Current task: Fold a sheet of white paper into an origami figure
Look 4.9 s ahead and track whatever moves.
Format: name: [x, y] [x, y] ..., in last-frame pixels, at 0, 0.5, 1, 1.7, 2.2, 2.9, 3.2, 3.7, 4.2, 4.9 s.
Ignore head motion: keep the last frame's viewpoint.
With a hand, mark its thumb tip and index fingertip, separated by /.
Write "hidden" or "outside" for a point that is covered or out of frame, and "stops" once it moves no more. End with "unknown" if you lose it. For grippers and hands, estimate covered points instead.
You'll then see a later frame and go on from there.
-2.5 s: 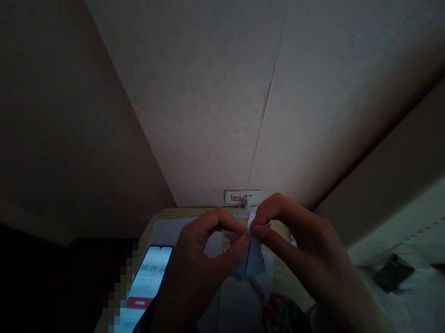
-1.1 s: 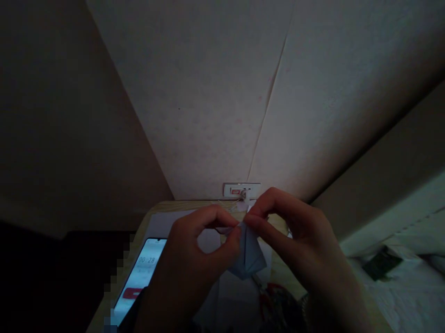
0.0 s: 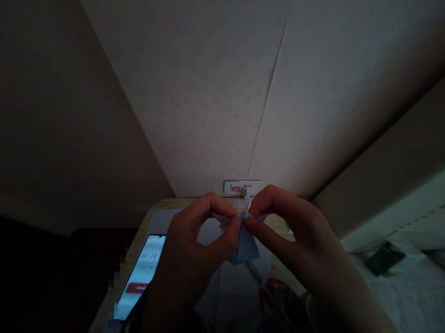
folded white origami paper: [244, 239] [244, 241] [250, 216] [238, 204] [241, 212] [232, 203] [236, 200] [239, 196] [230, 191] [232, 192]
left hand: [236, 218]/[236, 228] [236, 216]/[235, 227] [249, 220]/[251, 210] [240, 202]/[235, 200] [259, 222]/[248, 199] [249, 210]/[226, 182] [250, 230]/[219, 178] [247, 218]/[230, 185] [244, 220]/[222, 185] [239, 208]/[226, 182]
right hand: [241, 216]/[251, 228] [241, 217]/[250, 226] [259, 196]/[266, 205] [249, 209]/[273, 178] [247, 212]/[262, 220] [243, 241]/[237, 229] [253, 236]/[242, 223] [258, 236]/[250, 182] [250, 211]/[244, 176] [244, 209]/[239, 194]

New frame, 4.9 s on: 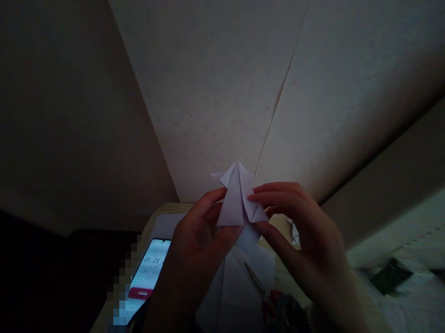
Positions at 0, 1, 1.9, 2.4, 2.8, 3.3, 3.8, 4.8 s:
folded white origami paper: [241, 202] [240, 199] [246, 200] [247, 193] [247, 198] [250, 200] [252, 200] [248, 197]
left hand: [249, 218]/[236, 191] [236, 207]/[238, 191] [240, 208]/[246, 195] [246, 210]/[251, 193] [264, 220]/[254, 192] [259, 217]/[256, 195] [256, 211]/[260, 196] [250, 218]/[246, 194]
right hand: [253, 218]/[249, 204] [256, 226]/[249, 215] [256, 228]/[251, 226] [266, 214]/[259, 221] [269, 218]/[262, 229] [265, 221]/[266, 233] [271, 220]/[264, 232] [255, 212]/[262, 226]

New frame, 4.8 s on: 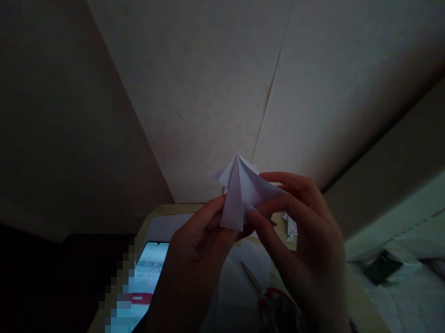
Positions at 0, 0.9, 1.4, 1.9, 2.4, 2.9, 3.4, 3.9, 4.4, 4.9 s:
folded white origami paper: [242, 191] [236, 184] [243, 176] [247, 174] [243, 176] [244, 176] [233, 186] [256, 182] [263, 181] [257, 184]
left hand: [244, 213]/[241, 189] [233, 212]/[227, 188] [235, 199]/[226, 188] [240, 202]/[228, 184] [235, 205]/[224, 189] [234, 207]/[223, 192] [243, 209]/[222, 190] [253, 208]/[231, 189] [242, 209]/[227, 190] [252, 212]/[233, 183]
right hand: [249, 207]/[257, 221] [254, 208]/[258, 214] [258, 203]/[266, 223] [264, 201]/[271, 220] [262, 204]/[269, 224] [260, 203]/[267, 226] [251, 210]/[253, 224] [258, 210]/[266, 226] [258, 206]/[270, 231] [256, 208]/[267, 231]

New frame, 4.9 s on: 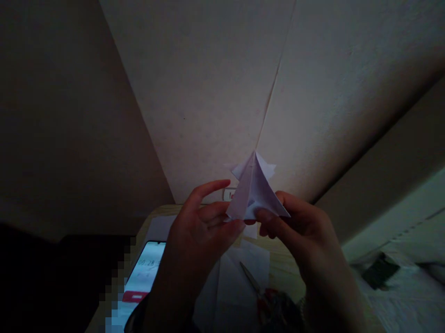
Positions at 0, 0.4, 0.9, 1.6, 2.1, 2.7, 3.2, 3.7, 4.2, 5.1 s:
folded white origami paper: [254, 188] [248, 194] [250, 196] [249, 207] [245, 207] [249, 201] [245, 190] [245, 209] [244, 210] [256, 213]
left hand: [249, 215]/[231, 187] [258, 220]/[233, 191] [249, 225]/[229, 193] [250, 242]/[262, 231] [249, 238]/[250, 239] [251, 232]/[260, 224] [238, 217]/[219, 179] [240, 217]/[233, 194] [234, 206]/[215, 176] [248, 221]/[242, 195]
right hand: [253, 211]/[264, 233] [252, 217]/[263, 235] [253, 217]/[268, 235] [260, 226]/[272, 246] [258, 231]/[265, 246] [263, 227]/[269, 240] [249, 225]/[253, 227] [260, 229]/[258, 208] [255, 224]/[254, 228] [254, 227]/[260, 236]

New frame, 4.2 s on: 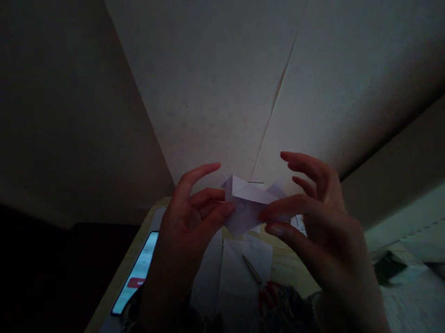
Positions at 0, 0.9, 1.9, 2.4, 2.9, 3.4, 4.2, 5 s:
folded white origami paper: [249, 203] [262, 207] [267, 210] [266, 209] [265, 210] [262, 207] stops
left hand: [238, 200]/[219, 168] [253, 215]/[247, 188] [255, 217]/[252, 191] [255, 222]/[252, 190] [251, 224]/[255, 192] [251, 221]/[253, 190] stops
right hand: [260, 219]/[260, 223] [260, 222]/[266, 231] [260, 223]/[268, 237] [258, 218]/[265, 231] [259, 218]/[263, 230] [260, 217]/[263, 228] [256, 217]/[259, 228] [252, 218]/[254, 224]

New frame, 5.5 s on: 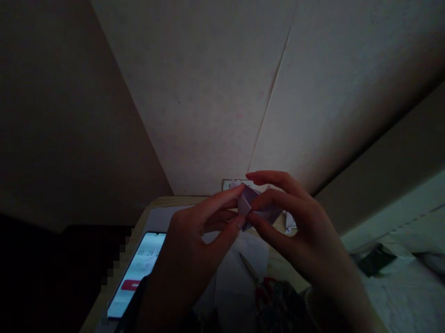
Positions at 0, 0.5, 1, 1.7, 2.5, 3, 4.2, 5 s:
folded white origami paper: [254, 203] [255, 203] [248, 198] [246, 198] [250, 201] [249, 202] [252, 203] [254, 204]
left hand: [244, 219]/[247, 188] [245, 220]/[249, 190] [243, 214]/[243, 183] [238, 211]/[236, 184] [240, 213]/[239, 183] [240, 210]/[240, 183] [242, 213]/[245, 186] [241, 217]/[248, 187]
right hand: [248, 216]/[249, 221] [250, 214]/[251, 220] [251, 211]/[249, 214] [245, 206]/[246, 211] [248, 206]/[252, 213] [248, 205]/[252, 215] [246, 207]/[249, 222] [250, 210]/[252, 224]

